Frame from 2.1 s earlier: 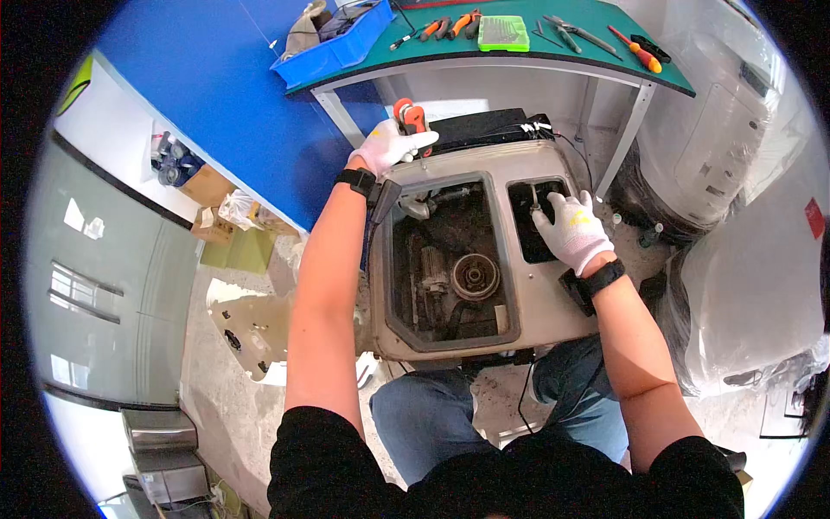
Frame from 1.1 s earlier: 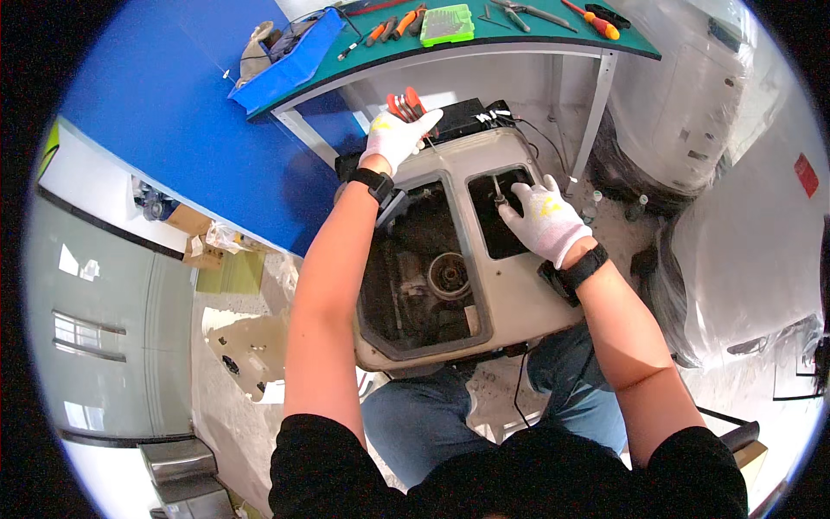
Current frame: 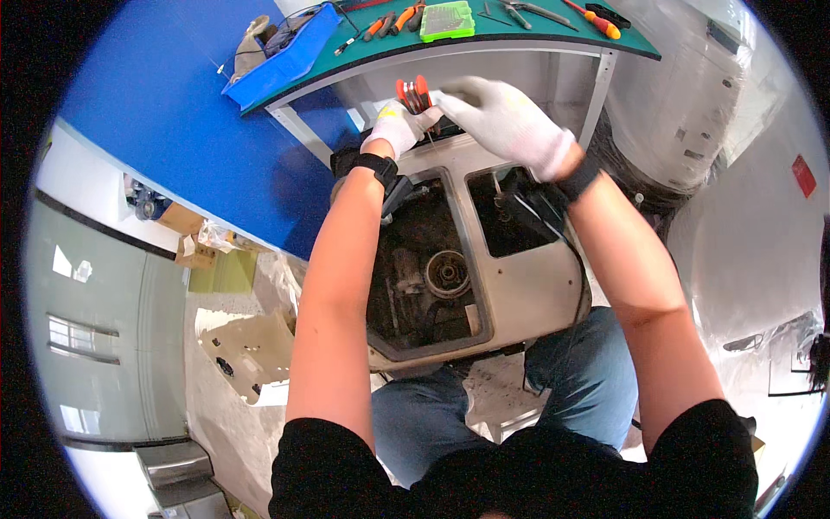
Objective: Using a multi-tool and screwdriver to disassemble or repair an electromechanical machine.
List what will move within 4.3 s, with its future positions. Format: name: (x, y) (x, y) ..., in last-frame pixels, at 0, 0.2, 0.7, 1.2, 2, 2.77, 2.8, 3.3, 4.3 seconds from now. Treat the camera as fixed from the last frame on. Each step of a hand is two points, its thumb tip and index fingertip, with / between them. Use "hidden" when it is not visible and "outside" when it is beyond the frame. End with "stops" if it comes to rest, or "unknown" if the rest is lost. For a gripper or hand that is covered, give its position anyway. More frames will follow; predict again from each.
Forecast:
left hand: (441, 111)/(428, 118) (439, 115)/(437, 96) (441, 123)/(426, 110) (425, 115)/(413, 113) (433, 121)/(417, 116) (435, 136)/(425, 116) (435, 136)/(425, 117) (440, 135)/(423, 110) (432, 138)/(417, 112)
right hand: (440, 100)/(447, 95) (397, 89)/(411, 67) (367, 81)/(401, 89) (370, 92)/(392, 87) (390, 102)/(402, 72) (403, 109)/(411, 76) (403, 109)/(411, 76) (415, 114)/(427, 82) (405, 122)/(421, 80)

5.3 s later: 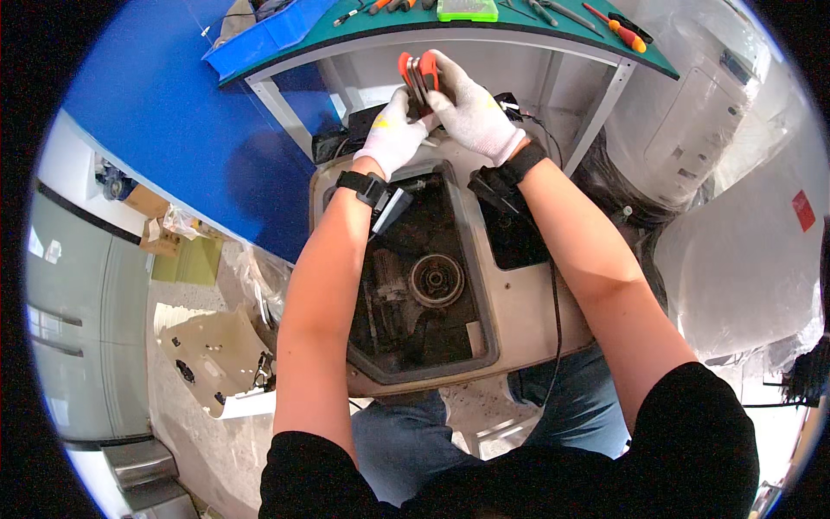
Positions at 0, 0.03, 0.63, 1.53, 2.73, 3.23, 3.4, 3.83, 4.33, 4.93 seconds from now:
left hand: (432, 118)/(415, 89) (429, 118)/(415, 89) (436, 123)/(422, 95) (439, 129)/(428, 108) (428, 118)/(418, 105) (432, 123)/(412, 103) (433, 120)/(411, 98) (434, 126)/(421, 109) (431, 126)/(420, 97) (438, 119)/(429, 101)
right hand: (421, 99)/(433, 56) (416, 102)/(431, 57) (419, 102)/(434, 67) (420, 97)/(443, 63) (415, 102)/(441, 60) (421, 105)/(441, 59) (428, 99)/(441, 57) (421, 106)/(431, 60) (427, 97)/(441, 73) (441, 90)/(446, 58)

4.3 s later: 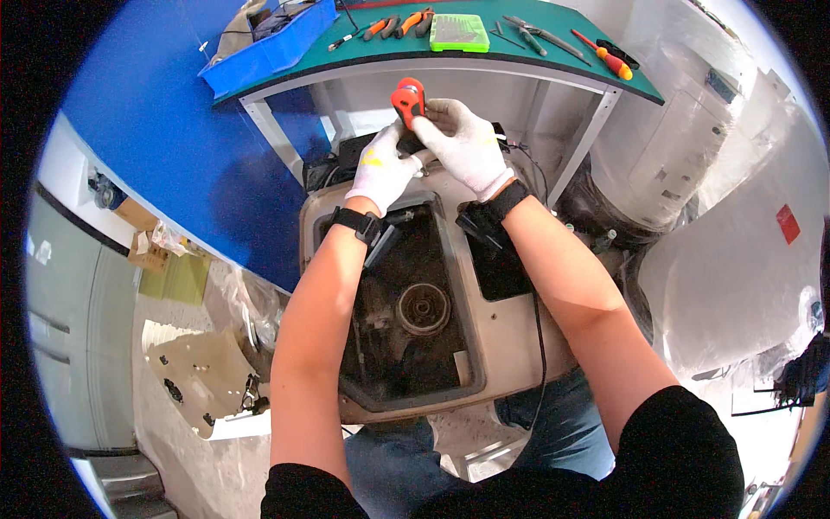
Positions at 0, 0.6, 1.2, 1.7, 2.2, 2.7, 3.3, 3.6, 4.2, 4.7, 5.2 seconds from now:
red and black folding hex key multi-tool: (410, 110) (418, 111) (422, 111) (416, 117) (416, 111) (416, 113) (427, 114) (478, 77) (546, 119) (548, 132) (551, 133)
left hand: (421, 156)/(410, 126) (428, 150)/(420, 131) (428, 157)/(410, 130) (432, 160)/(408, 135) (425, 155)/(411, 133) (429, 157)/(417, 130) (416, 165)/(414, 138) (412, 169)/(415, 152) stops
right hand: (419, 128)/(432, 103) (432, 120)/(438, 88) (420, 134)/(430, 94) (402, 139)/(419, 96) (421, 131)/(432, 86) (410, 136)/(431, 92) (410, 131)/(440, 82) (457, 88)/(487, 59) (533, 124)/(557, 106) (533, 136)/(558, 117) (536, 140)/(562, 104)

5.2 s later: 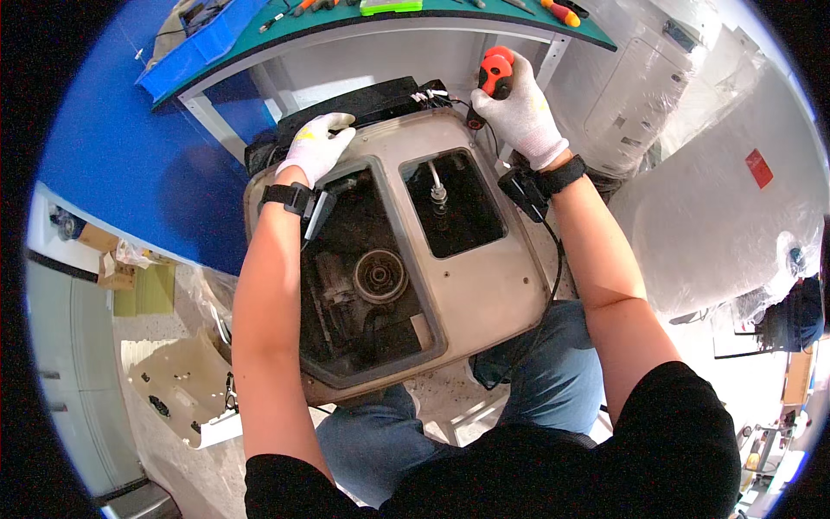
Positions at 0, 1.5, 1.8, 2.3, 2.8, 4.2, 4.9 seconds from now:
red and black folding hex key multi-tool: (492, 82) (483, 94) (481, 96) (475, 105) (471, 103) (466, 97) (472, 84)
left hand: (350, 133)/(349, 121) (352, 132)/(352, 122) (353, 128)/(353, 116) (450, 113)/(445, 69) (469, 98)/(461, 48) (477, 104)/(451, 72) (462, 108)/(456, 91)
right hand: (475, 91)/(501, 52) (492, 48)/(469, 55) (485, 51)/(470, 54) (473, 64)/(467, 67) (480, 66)/(471, 56) (475, 73)/(476, 65) (464, 88)/(475, 61)

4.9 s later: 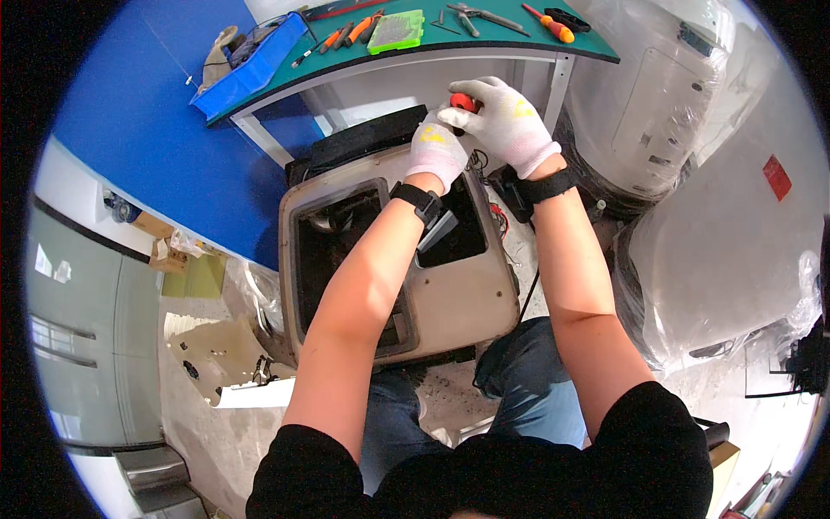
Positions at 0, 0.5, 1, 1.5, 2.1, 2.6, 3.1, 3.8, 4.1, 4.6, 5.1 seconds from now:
red and black folding hex key multi-tool: (462, 110) (443, 109) (439, 112) (452, 117) (457, 112) (457, 110) (451, 109) (455, 110) (454, 109) (447, 107) (455, 115)
left hand: (461, 132)/(455, 117) (453, 143)/(454, 136) (459, 137)/(446, 117) (468, 151)/(463, 135) (482, 152)/(463, 115) (474, 149)/(452, 125) (450, 155)/(442, 132) (476, 154)/(471, 129) (470, 159)/(459, 126) (462, 154)/(452, 127) (477, 156)/(459, 121)
right hand: (443, 117)/(456, 90) (429, 114)/(439, 102) (436, 112)/(444, 72) (458, 101)/(450, 67) (451, 109)/(457, 79) (438, 114)/(457, 80) (438, 113)/(448, 77) (441, 110)/(450, 88) (452, 104)/(455, 78) (454, 101)/(459, 74) (455, 103)/(462, 84)

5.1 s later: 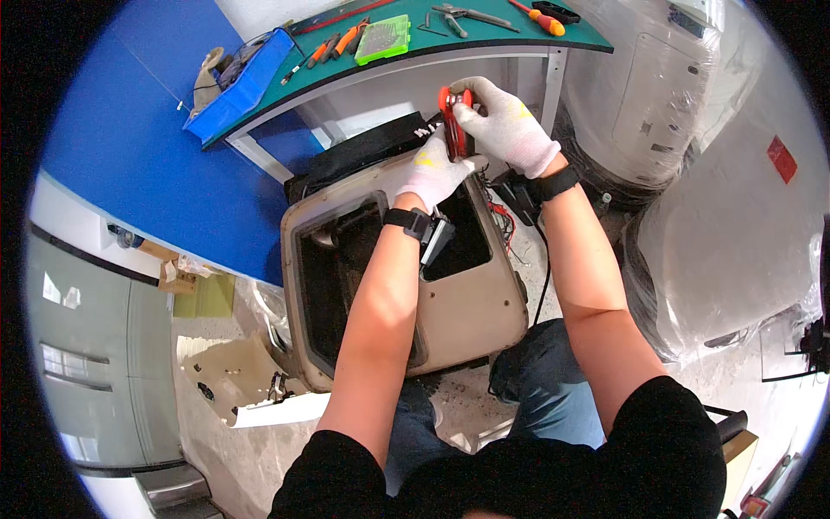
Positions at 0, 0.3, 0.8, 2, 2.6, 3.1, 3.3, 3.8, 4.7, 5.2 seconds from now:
red and black folding hex key multi-tool: (455, 121) (456, 125) (455, 117) (457, 113) (453, 122) (459, 119) (456, 117) (454, 114) (451, 119) (434, 124)
left hand: (481, 161)/(460, 126) (480, 156)/(465, 135) (481, 159)/(470, 137) (479, 154)/(462, 130) (477, 156)/(468, 141) (481, 160)/(473, 142) (477, 158)/(472, 139) (481, 154)/(457, 127) (477, 159)/(466, 139) (448, 127)/(453, 118)
right hand: (454, 109)/(460, 89) (455, 107)/(446, 83) (436, 117)/(443, 83) (441, 119)/(445, 76) (438, 119)/(438, 95) (439, 114)/(446, 90) (439, 115)/(444, 94) (443, 113)/(442, 80) (440, 119)/(444, 82) (426, 133)/(439, 97)

